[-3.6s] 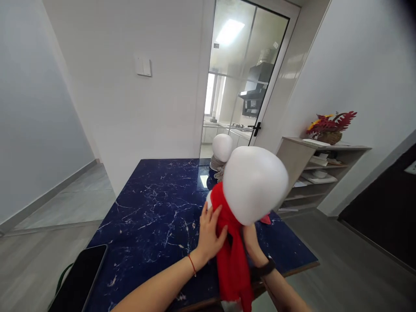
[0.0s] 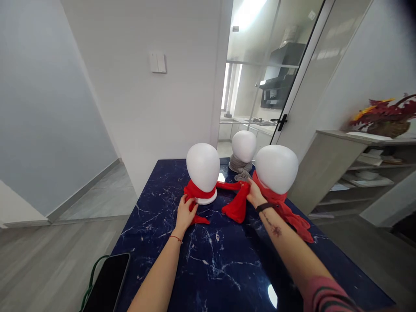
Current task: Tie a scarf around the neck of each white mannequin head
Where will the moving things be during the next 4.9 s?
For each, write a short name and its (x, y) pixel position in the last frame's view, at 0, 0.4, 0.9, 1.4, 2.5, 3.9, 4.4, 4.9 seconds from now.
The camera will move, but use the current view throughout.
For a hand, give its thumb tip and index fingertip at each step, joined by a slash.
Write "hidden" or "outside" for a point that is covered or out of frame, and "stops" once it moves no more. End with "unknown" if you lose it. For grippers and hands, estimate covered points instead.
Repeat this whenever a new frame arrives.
bright red scarf: (228, 198) (197, 190) (246, 213) (233, 201) (252, 213) (175, 159) (218, 227) (246, 237)
left hand: (195, 204)/(194, 200) (196, 205)/(197, 201) (197, 206)/(196, 198) (195, 206)/(194, 197) (194, 207)/(194, 197) (166, 194)/(165, 191) (215, 199)/(224, 197) (206, 201)/(190, 185)

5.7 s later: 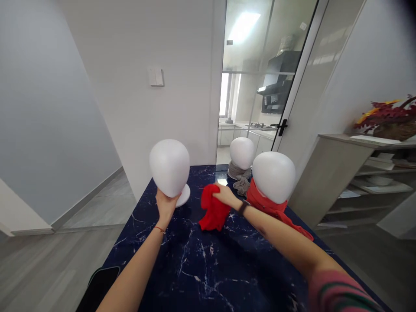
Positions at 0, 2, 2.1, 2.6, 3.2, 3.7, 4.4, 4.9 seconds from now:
white mannequin head: (170, 171) (160, 161) stops
white mannequin head: (273, 179) (273, 179) (273, 179) (273, 179) (274, 180) (252, 184) (202, 197) (203, 198)
bright red scarf: (213, 209) (183, 170) stops
coral scarf: (270, 208) (270, 208) (270, 208) (272, 209) (273, 210) (243, 218) (208, 238) (211, 243)
left hand: (180, 191)/(167, 183) (167, 182)/(153, 177) (167, 186)/(153, 181) (213, 223)/(210, 209) (260, 232)/(255, 210) (233, 219)/(224, 206) (192, 233)/(187, 224) (196, 245)/(201, 235)

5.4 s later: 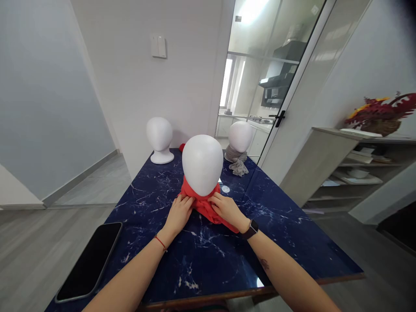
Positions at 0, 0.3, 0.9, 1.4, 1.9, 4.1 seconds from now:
coral scarf: (205, 206) (205, 204) (199, 195) (197, 198) (197, 197) (240, 225)
left hand: (192, 207)/(196, 201) (187, 202)/(192, 200) (167, 202)/(175, 200) (184, 214)/(191, 206) (171, 198)/(178, 200) (199, 203)/(186, 188)
right hand: (212, 204)/(207, 202) (217, 199)/(215, 200) (240, 181)/(241, 183) (206, 224)/(205, 212) (221, 196)/(225, 205) (273, 194)/(271, 186)

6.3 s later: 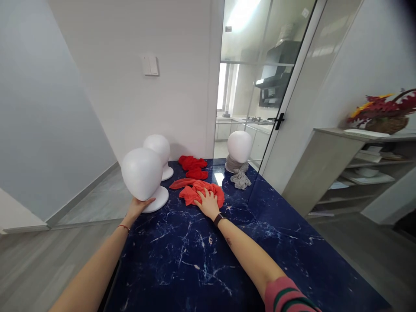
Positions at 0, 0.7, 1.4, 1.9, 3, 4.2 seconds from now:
white mannequin head: (239, 149) (239, 149) (239, 149) (240, 156) (214, 198) (214, 198)
gray scarf: (239, 172) (239, 172) (236, 167) (241, 174) (218, 254) (220, 251)
right hand: (195, 200)/(198, 190) (220, 187)/(218, 186) (235, 172)/(238, 170) (248, 175)/(249, 175) (230, 240)/(221, 242) (260, 225)/(261, 224)

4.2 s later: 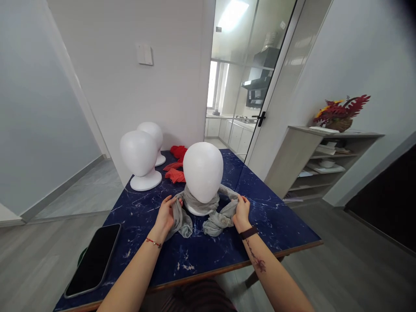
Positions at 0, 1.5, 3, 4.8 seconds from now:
white mannequin head: (203, 176) (203, 176) (203, 176) (127, 184)
gray scarf: (207, 214) (260, 204) (206, 213) (196, 215)
left hand: (175, 200)/(172, 196) (199, 212)/(187, 193) (197, 211)/(187, 194) (144, 209)/(132, 193)
right hand: (239, 194)/(240, 194) (294, 138)/(291, 131) (221, 161)/(215, 157) (200, 210)/(196, 195)

